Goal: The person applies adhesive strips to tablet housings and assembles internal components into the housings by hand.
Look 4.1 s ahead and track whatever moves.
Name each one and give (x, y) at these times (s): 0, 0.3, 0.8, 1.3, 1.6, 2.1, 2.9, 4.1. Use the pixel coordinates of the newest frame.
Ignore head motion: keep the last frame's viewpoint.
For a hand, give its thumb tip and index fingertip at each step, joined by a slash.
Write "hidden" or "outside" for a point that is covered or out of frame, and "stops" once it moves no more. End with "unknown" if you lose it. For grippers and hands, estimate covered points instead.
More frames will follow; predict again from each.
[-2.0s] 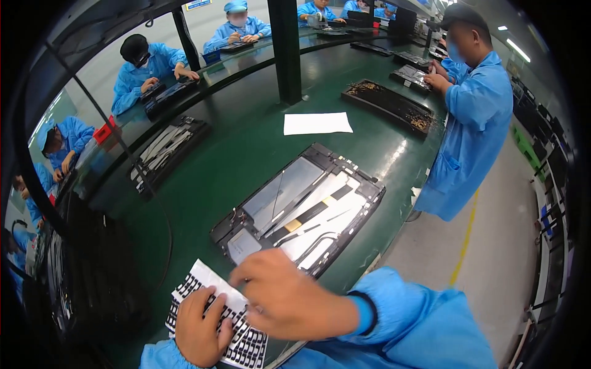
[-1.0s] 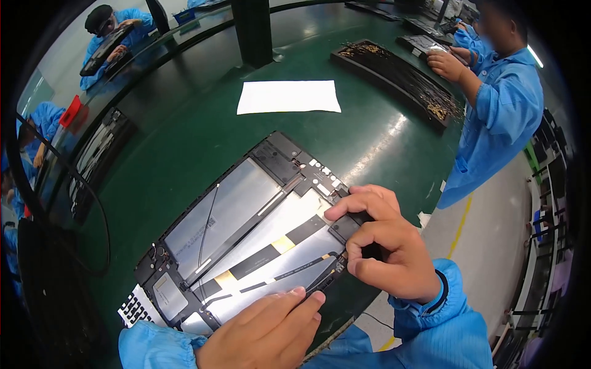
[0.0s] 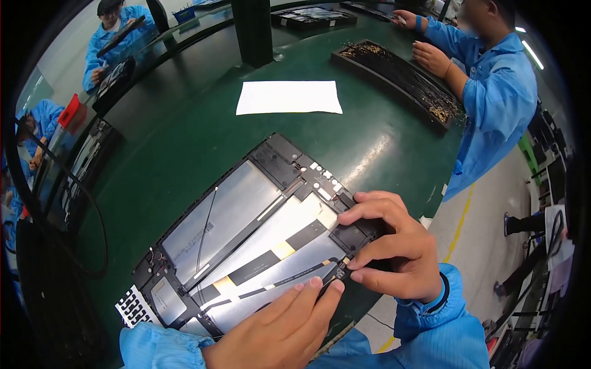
open tablet housing: (251, 242) (254, 240) (261, 254) (242, 228) (27, 224) hidden (42, 311) hidden
open tablet housing: (90, 166) (90, 166) (90, 166) (90, 166) (90, 166) (90, 166) (71, 181) (87, 165)
left hand: (315, 329)/(326, 301) (314, 329)/(329, 298) (258, 298)/(262, 248) (199, 202)/(187, 168) (17, 213)/(37, 204) unknown
right hand: (358, 280)/(357, 267) (359, 275)/(357, 267) (376, 282)/(377, 272) (306, 311)/(347, 239) (43, 289)/(28, 163) unknown

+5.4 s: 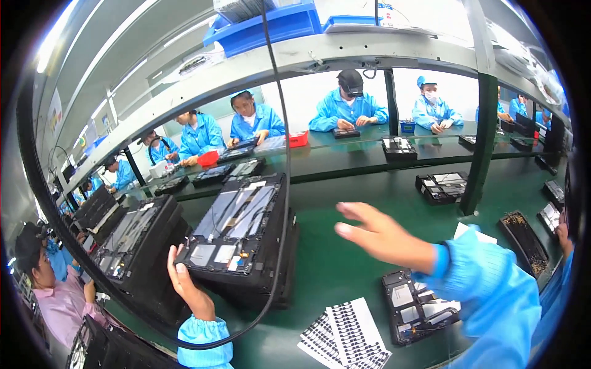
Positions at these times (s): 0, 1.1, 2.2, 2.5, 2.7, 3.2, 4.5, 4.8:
open tablet housing: (235, 221) (241, 193) (253, 164) (241, 170) (245, 168) (245, 176) (245, 176) hidden
stack of black tablet housings: (245, 244) (254, 222) (263, 190) (252, 194) (255, 191) (264, 203) stops
partly used sheet of black adhesive strips: (357, 332) (357, 332) (357, 332) (357, 332) (357, 332) (348, 330) (370, 305) (370, 304)
left hand: (177, 265)/(174, 247) (214, 253)/(218, 246) (234, 211)/(225, 209) (277, 224)/(279, 206) (274, 218)/(276, 202) (310, 337)/(313, 319) (364, 344)/(380, 321) (364, 344)/(379, 322)
right hand: (340, 233)/(342, 209) (275, 279)/(289, 256) (260, 250)/(268, 234) (301, 257)/(305, 243) (343, 263)/(344, 246) (387, 350)/(380, 337) (391, 335)/(394, 328) (386, 332)/(393, 331)

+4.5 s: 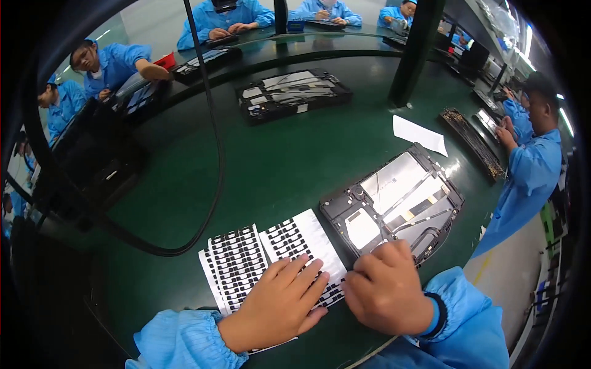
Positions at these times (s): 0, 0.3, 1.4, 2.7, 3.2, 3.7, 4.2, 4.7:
open tablet housing: (392, 208) (392, 208) (392, 208) (406, 199) stops
left hand: (319, 313)/(328, 278) (318, 311)/(326, 277) (390, 285)/(402, 271) (423, 275)/(438, 253) (431, 275)/(442, 255) (426, 277)/(435, 257) (425, 278)/(431, 260) (406, 298)/(425, 268)
right hand: (352, 291)/(353, 281) (342, 287)/(352, 285) (454, 294)/(457, 287) (446, 245)/(449, 243) (445, 246)/(448, 242) (442, 249)/(446, 238) (442, 254)/(442, 244) (444, 251)/(447, 239)

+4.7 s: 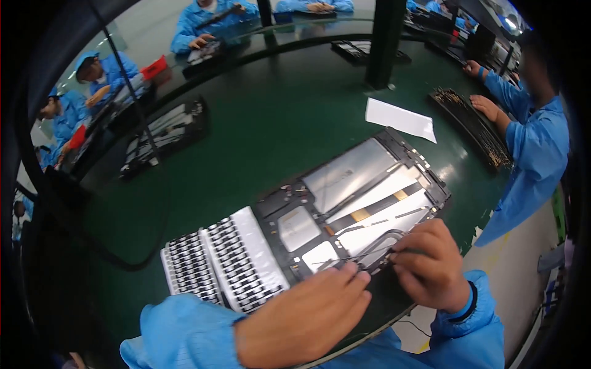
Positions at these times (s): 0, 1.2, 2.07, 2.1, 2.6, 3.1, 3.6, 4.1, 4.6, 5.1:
open tablet housing: (353, 208) (365, 217) (386, 186) (386, 186) (392, 186) (388, 186) (382, 191) (387, 212) (131, 230) (131, 261)
partly used sheet of black adhesive strips: (244, 260) (250, 259) (230, 236) stops
left hand: (332, 319)/(358, 293) (233, 286)/(238, 254) (391, 277)/(409, 256) (392, 277)/(408, 256) (409, 270)/(422, 246) (410, 267)/(422, 246) (387, 273)/(430, 243) (359, 192)/(344, 162) (121, 242)/(120, 217) (106, 220)/(104, 217)
right hand: (400, 270)/(399, 260) (399, 251)/(402, 250) (433, 225)/(436, 226) (433, 225)/(436, 226) (442, 221)/(444, 218) (437, 231)/(440, 222) (434, 230)/(438, 223) (392, 260)/(428, 216) (153, 256)/(151, 195) (161, 232)/(164, 219)

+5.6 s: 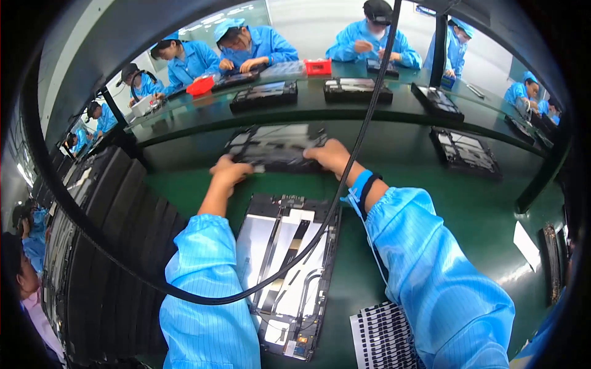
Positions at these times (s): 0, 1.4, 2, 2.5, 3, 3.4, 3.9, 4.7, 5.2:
open tablet housing: (284, 272) (278, 256) (286, 259) stops
open tablet housing: (275, 148) (490, 205) (479, 308) (492, 319) stops
partly used sheet of black adhesive strips: (446, 297) (446, 297) (420, 332) (422, 336) (416, 332) (429, 341) (429, 335) stops
left hand: (249, 168)/(236, 158) (294, 329)/(295, 290) outside/(410, 364) outside/(431, 356) (405, 367)/(427, 352) outside/(435, 365) outside outside outside/(484, 367)
right hand: (309, 156)/(319, 155) (553, 230)/(552, 218) (535, 305)/(538, 294) outside/(459, 366) (422, 366)/(431, 363) (493, 366)/(497, 366) (495, 360)/(498, 359) stops

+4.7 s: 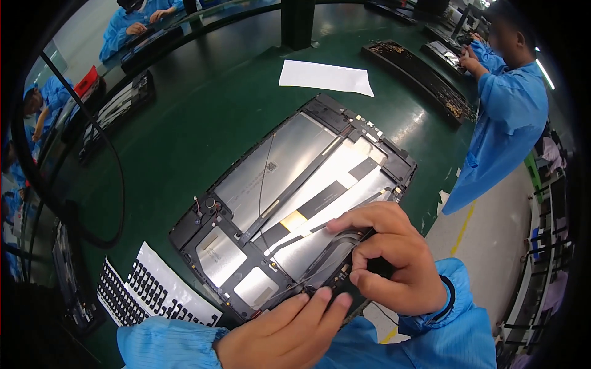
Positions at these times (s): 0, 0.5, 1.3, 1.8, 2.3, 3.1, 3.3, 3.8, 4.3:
open tablet housing: (295, 208) (295, 207) (292, 211) (293, 203) (293, 203) (302, 187) stops
partly used sheet of black adhesive strips: (169, 291) (169, 291) (169, 291) (168, 300) (170, 275) (171, 256) (172, 249) (176, 223) (176, 223)
left hand: (319, 335)/(326, 315) (321, 324)/(327, 303) (334, 322)/(334, 299) (178, 330)/(171, 306) (167, 299)/(157, 271) (344, 281)/(373, 255) (355, 278)/(374, 251) (353, 279)/(371, 254) (361, 275)/(373, 250)
right hand: (359, 276)/(364, 274) (362, 279)/(367, 271) (360, 287)/(365, 279) (267, 325)/(248, 319) (173, 300)/(174, 290) (408, 206)/(411, 208) (393, 214)/(399, 210) (398, 220)/(398, 214) (398, 220)/(399, 215)

